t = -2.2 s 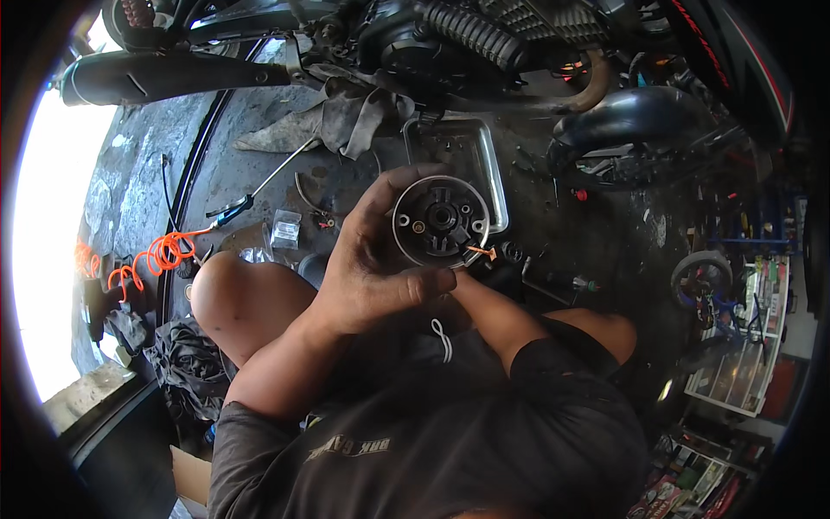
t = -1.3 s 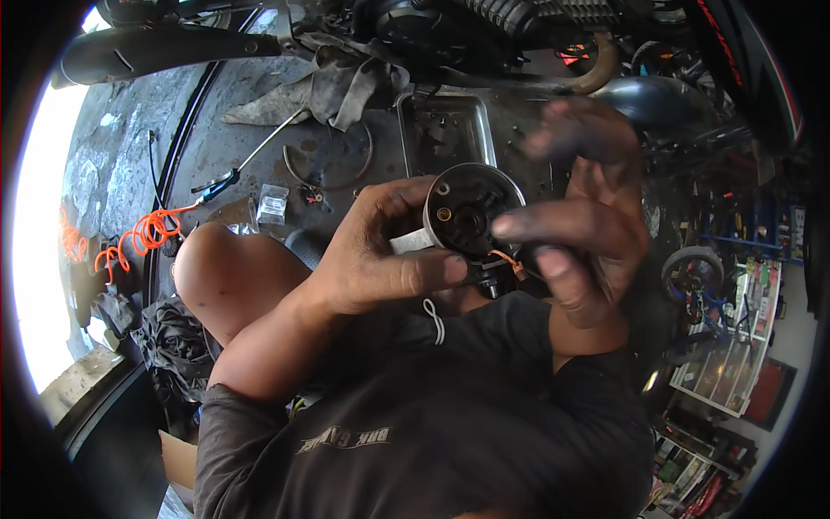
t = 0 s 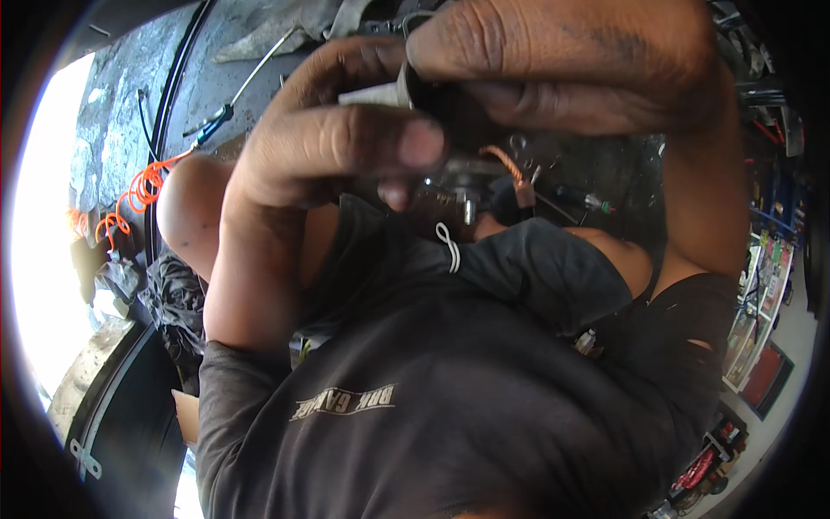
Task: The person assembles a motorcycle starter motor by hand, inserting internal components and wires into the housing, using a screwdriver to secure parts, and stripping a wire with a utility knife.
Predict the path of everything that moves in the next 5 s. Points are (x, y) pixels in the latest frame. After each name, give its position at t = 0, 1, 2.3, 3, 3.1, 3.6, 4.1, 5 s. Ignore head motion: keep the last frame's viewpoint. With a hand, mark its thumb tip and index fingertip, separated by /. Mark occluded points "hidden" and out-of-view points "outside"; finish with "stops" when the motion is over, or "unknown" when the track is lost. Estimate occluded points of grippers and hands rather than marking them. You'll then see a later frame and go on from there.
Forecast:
round metal starter motor end housing with copper wire: (434, 97) (291, 60) (296, 25) (422, 96) (426, 99) (422, 104) (420, 108) (430, 102)
small metal brush part with spring: hidden (403, 120) (450, 103) (519, 112) (491, 98) hidden hidden hidden
left hand: (427, 151)/(468, 105) (162, 130)/(176, 68) (305, 66)/(310, 23) (418, 174)/(424, 63) (420, 174)/(426, 63) (436, 182)/(435, 73) (433, 183)/(425, 79) (440, 165)/(419, 42)
right hand: (468, 93)/(459, 38) (398, 125)/(402, 117) (465, 104)/(466, 46) (529, 136)/(551, 110) (516, 134)/(535, 99) (454, 117)/(454, 79) (453, 127)/(461, 99) (530, 81)/(503, 85)

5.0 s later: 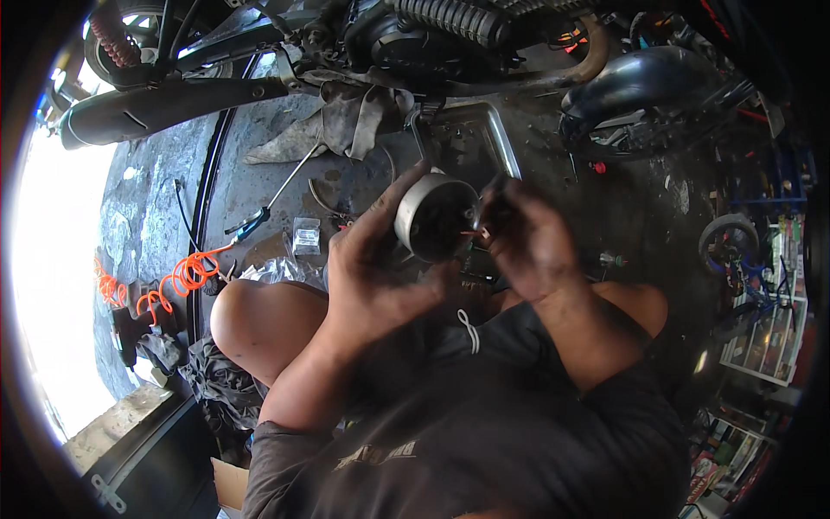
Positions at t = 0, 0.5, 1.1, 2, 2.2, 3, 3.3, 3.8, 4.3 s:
round metal starter motor end housing with copper wire: (438, 218) (429, 198) (415, 197) (252, 178) (285, 177) (421, 181) (423, 192) (435, 202) (447, 204)
left hand: (450, 271)/(422, 173) (421, 235)/(413, 168) (431, 247)/(416, 174) (252, 193)/(266, 166) (245, 188)/(262, 162) (436, 222)/(415, 158) (451, 232)/(429, 166) (459, 247)/(449, 188) (459, 255)/(454, 194)
right hand: (517, 179)/(495, 187) (461, 192)/(445, 185) (490, 198)/(464, 196) (414, 222)/(411, 223) (435, 218)/(432, 219) (455, 201)/(448, 172) (437, 204)/(439, 177) (452, 207)/(449, 176) (498, 216)/(448, 193)

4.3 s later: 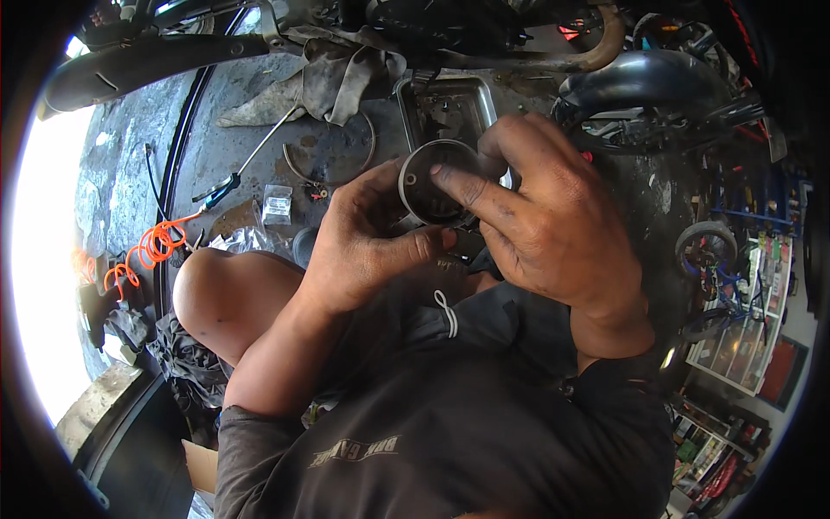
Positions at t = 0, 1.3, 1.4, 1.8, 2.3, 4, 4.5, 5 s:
round metal starter motor end housing with copper wire: (440, 183) (431, 189) (430, 188) (431, 191) (436, 198) (429, 196) (420, 192) (422, 191)
left hand: (450, 243)/(448, 172) (454, 239)/(434, 168) (454, 239)/(434, 168) (454, 238)/(436, 169) (455, 245)/(440, 176) (455, 254)/(439, 175) (448, 245)/(427, 176) (452, 243)/(433, 179)
right hand: (497, 202)/(444, 172) (444, 207)/(444, 170) (444, 207)/(445, 167) (444, 207)/(445, 164) (445, 219)/(443, 156) (443, 212)/(439, 139) (444, 217)/(443, 148) (443, 211)/(445, 141)

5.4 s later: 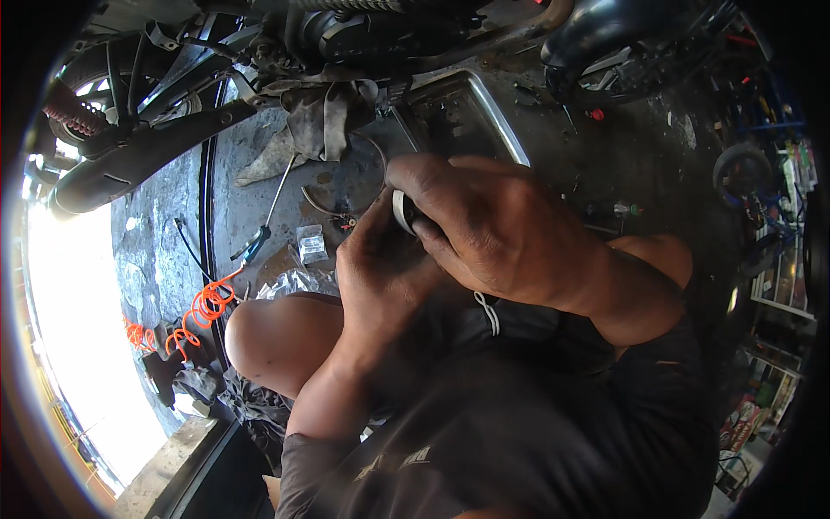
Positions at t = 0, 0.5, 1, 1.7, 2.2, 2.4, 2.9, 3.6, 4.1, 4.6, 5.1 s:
round metal starter motor end housing with copper wire: (405, 211) (406, 213) (405, 212) (410, 212) (452, 218) (473, 242) (452, 254) (465, 271) (250, 219) (333, 213) (381, 240)
left hand: (455, 250)/(423, 193) (454, 250)/(424, 198) (454, 248)/(419, 194) (455, 249)/(425, 192) (463, 275)/(448, 196) (471, 309)/(479, 226) (462, 306)/(485, 241) (415, 338)/(480, 251) (214, 285)/(244, 196) (299, 297)/(300, 201) (336, 311)/(398, 198)
right hand: (429, 224)/(398, 178) (429, 221)/(391, 177) (431, 224)/(390, 171) (431, 224)/(388, 169) (502, 207)/(486, 190) (514, 229)/(499, 219) (482, 253)/(450, 253) (583, 209)/(580, 201) (503, 169)/(503, 156) (482, 234)/(479, 228) (481, 235)/(480, 233)

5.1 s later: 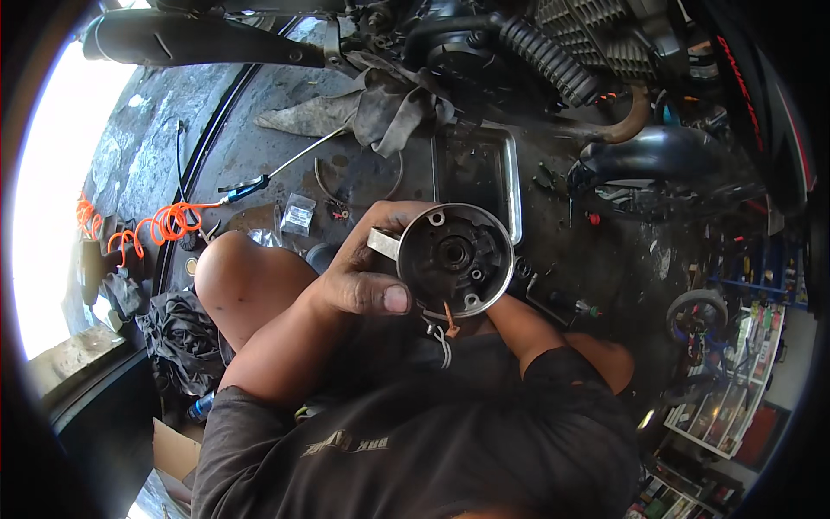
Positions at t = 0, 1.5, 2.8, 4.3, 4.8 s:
round metal starter motor end housing with copper wire: (454, 258) (511, 301) (504, 286) (506, 300) (506, 304)
left hand: (398, 304)/(469, 228) (473, 325)/(519, 281) (499, 311)/(507, 292) (490, 310)/(497, 311) (492, 316)/(503, 315)
right hand: (451, 278)/(451, 276) (565, 283)/(565, 285) (531, 287)/(521, 277) (529, 294)/(531, 284) (522, 300)/(529, 287)

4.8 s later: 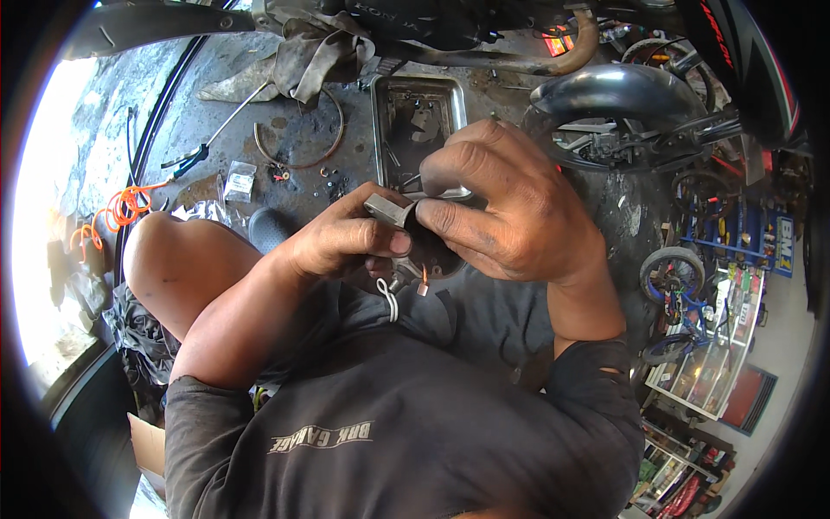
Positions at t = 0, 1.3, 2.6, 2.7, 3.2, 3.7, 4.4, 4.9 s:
round metal starter motor end housing with copper wire: (421, 234) (408, 245) (418, 138) (418, 135) (372, 97) (407, 149) (450, 230) (450, 229)
long screwdriver with green and black handle: hidden hidden hidden hidden (441, 241) (629, 230) (694, 268) (691, 265)
left hand: (400, 246)/(424, 250) (385, 250)/(429, 222) (402, 211)/(426, 114) (407, 209)/(424, 118) (373, 153)/(386, 85) (405, 210)/(417, 146) (430, 275)/(449, 231) (433, 271)/(452, 236)
right hand: (438, 227)/(444, 209) (429, 234)/(434, 212) (394, 229)/(388, 210) (386, 229)/(382, 204) (427, 252)/(462, 201) (635, 238)/(737, 228) unknown

